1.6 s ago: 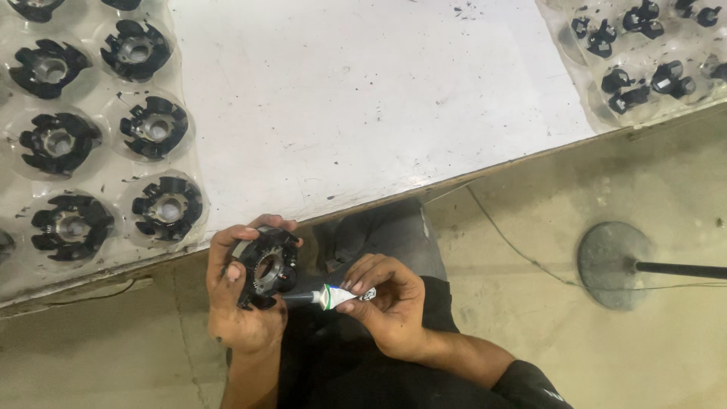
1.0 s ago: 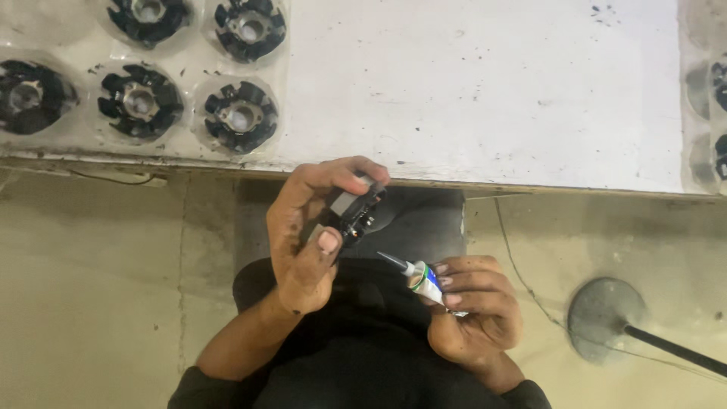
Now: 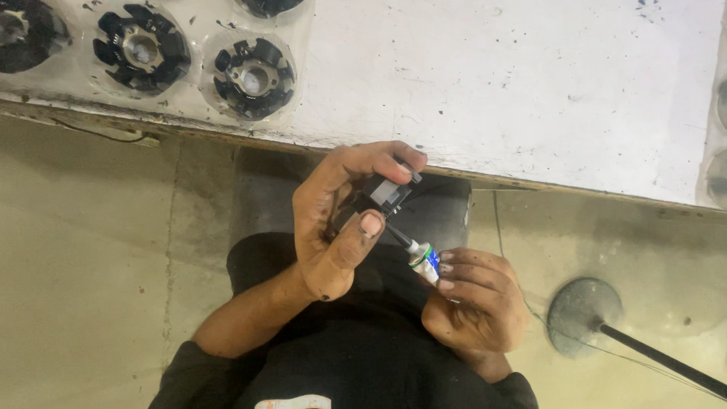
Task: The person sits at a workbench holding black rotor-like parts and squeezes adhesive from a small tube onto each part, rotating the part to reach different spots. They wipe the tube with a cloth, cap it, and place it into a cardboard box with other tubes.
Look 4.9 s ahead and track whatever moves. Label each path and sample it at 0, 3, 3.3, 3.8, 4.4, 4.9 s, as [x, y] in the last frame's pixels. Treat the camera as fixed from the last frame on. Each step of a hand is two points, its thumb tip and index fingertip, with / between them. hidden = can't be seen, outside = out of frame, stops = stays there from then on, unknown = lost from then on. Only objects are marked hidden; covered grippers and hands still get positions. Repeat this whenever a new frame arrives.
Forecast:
small white adhesive tube: [424, 260] [426, 223] [403, 225] [398, 227] [405, 261] [406, 257]
black rotor-like part: [141, 49] [141, 49] [126, 46] [138, 154] [300, 217] [328, 212]
left hand: [375, 216]/[394, 181] outside/[121, 4] [165, 76]/[131, 64] [154, 188]/[154, 111] [297, 252]/[330, 167] [306, 248]/[352, 181]
right hand: [437, 269]/[450, 280] [432, 235]/[457, 232] [412, 238]/[438, 227] [404, 237]/[434, 234] [413, 260]/[445, 269] [415, 256]/[436, 270]

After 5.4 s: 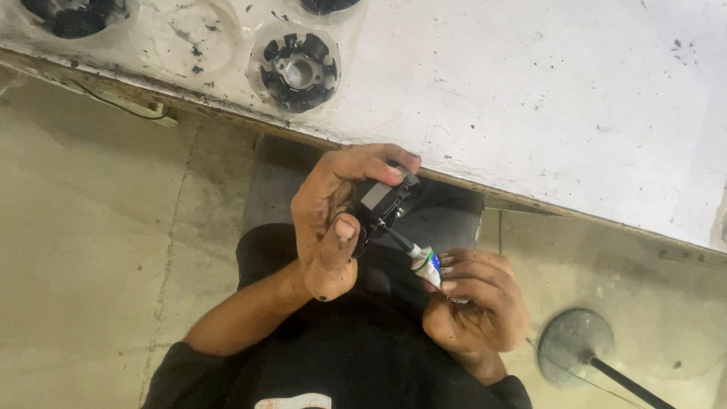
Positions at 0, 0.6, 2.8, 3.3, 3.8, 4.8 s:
small white adhesive tube: [426, 265] [442, 262] [461, 252] [453, 253] [434, 245] [404, 260]
black rotor-like part: [381, 204] [368, 197] [175, 29] stops
black rotor-like part: outside outside outside outside outside [268, 155]
left hand: [343, 223]/[387, 178] [306, 161]/[370, 149] outside outside unknown
right hand: [440, 272]/[454, 282] [431, 269]/[466, 284] [461, 260]/[491, 268] [453, 260]/[483, 267] [435, 256]/[461, 260] [403, 269]/[436, 272]

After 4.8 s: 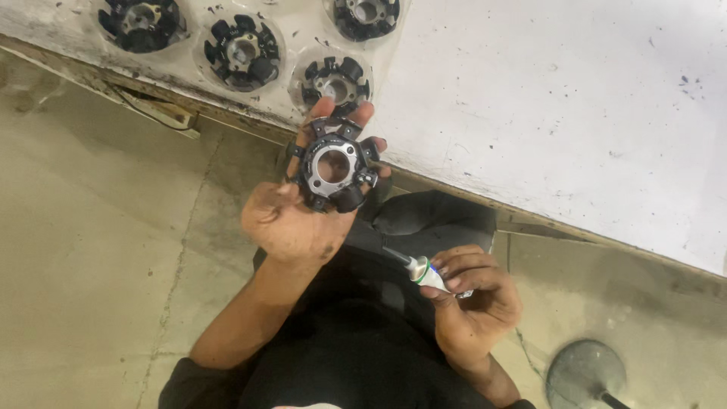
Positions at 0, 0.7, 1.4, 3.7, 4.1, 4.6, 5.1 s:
small white adhesive tube: [425, 273] [423, 276] [432, 278] [449, 265] [448, 256] [437, 265] [428, 280]
black rotor-like part: [334, 166] [383, 219] [383, 215] hidden hidden hidden hidden
black rotor-like part: [335, 86] [335, 86] [335, 86] [335, 86] [339, 101] [350, 151] [404, 217]
left hand: [294, 194]/[329, 112] [378, 238]/[399, 204] [342, 210]/[380, 183] [329, 63]/[318, 54] [353, 125]/[328, 95] [311, 167]/[338, 102] [369, 228]/[405, 201]
right hand: [423, 282]/[455, 286] [433, 278]/[451, 295] [441, 284]/[461, 296] [447, 271]/[476, 277] [442, 265]/[472, 272] [431, 273]/[464, 282] [431, 278]/[457, 295]

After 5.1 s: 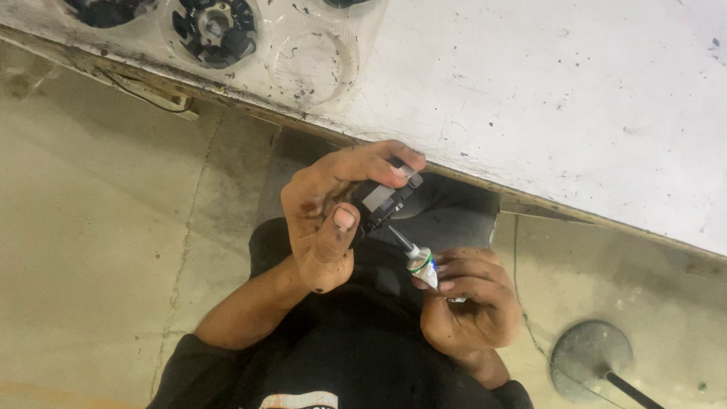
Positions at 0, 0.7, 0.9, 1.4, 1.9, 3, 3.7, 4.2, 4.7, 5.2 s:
small white adhesive tube: [423, 266] [426, 264] [426, 265] [439, 261] [439, 263] [452, 224] [455, 220] [436, 237] [434, 258] [437, 261]
black rotor-like part: [381, 201] [391, 199] [388, 196] [383, 196] [390, 198] [319, 65] [306, 61] stops
black rotor-like part: outside outside outside outside outside outside outside [358, 131] [405, 195] [401, 194]
left hand: [347, 213]/[391, 182] [361, 199]/[405, 180] [354, 191]/[400, 174] [337, 166]/[391, 154] [347, 165]/[396, 161] [317, 27]/[324, 20] [380, 3]/outside [298, 133]/[364, 70] [380, 199]/[427, 180] [377, 182]/[423, 170]
right hand: [426, 264]/[452, 282] [434, 263]/[453, 280] [440, 269]/[453, 280] [435, 261]/[473, 279] [439, 262]/[468, 275] [448, 244]/[478, 245] [449, 229]/[483, 232] [431, 241]/[463, 252] [437, 259]/[461, 277] [456, 272]/[463, 279]

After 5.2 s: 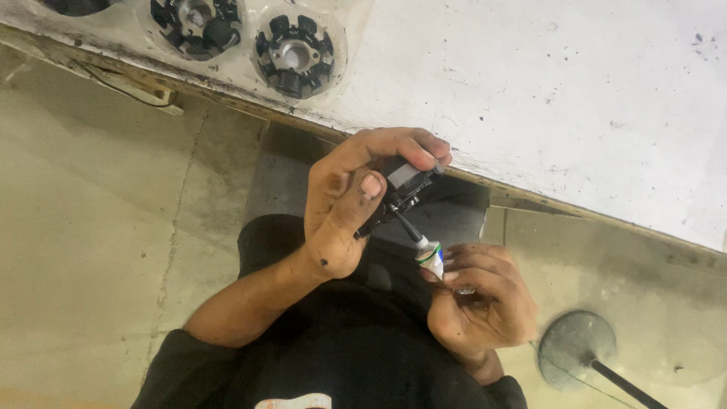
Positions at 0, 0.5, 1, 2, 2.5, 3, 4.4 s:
small white adhesive tube: [431, 258] [445, 255] [430, 260] [456, 272] [454, 247] [467, 243] [435, 265]
black rotor-like part: [396, 193] [378, 184] [378, 198] [313, 10] outside stops
black rotor-like part: hidden hidden hidden hidden hidden outside [422, 199]
left hand: [371, 180]/[418, 167] [330, 160]/[382, 140] [336, 164]/[389, 156] outside unknown
right hand: [449, 268]/[457, 276] [438, 253]/[472, 268] [430, 258]/[459, 277] [455, 277]/[488, 289] [448, 253]/[474, 265] [450, 248]/[483, 259] [449, 272]/[462, 281]

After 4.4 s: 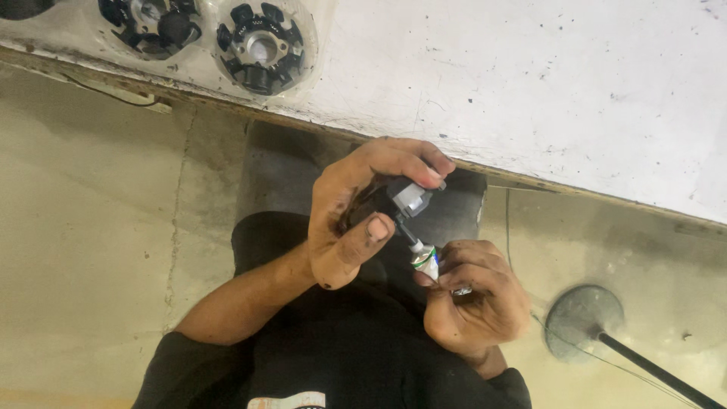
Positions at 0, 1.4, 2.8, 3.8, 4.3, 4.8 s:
small white adhesive tube: [425, 260] [430, 260] [451, 262] [389, 202] [386, 199] [356, 222]
black rotor-like part: [398, 200] [379, 190] hidden outside stops
left hand: [382, 220]/[421, 181] [330, 154]/[389, 143] unknown
right hand: [440, 266]/[452, 276] [428, 260]/[448, 276] [448, 265]/[480, 273] [391, 207]/[410, 206] [386, 206]/[402, 204] [357, 224]/[379, 227]

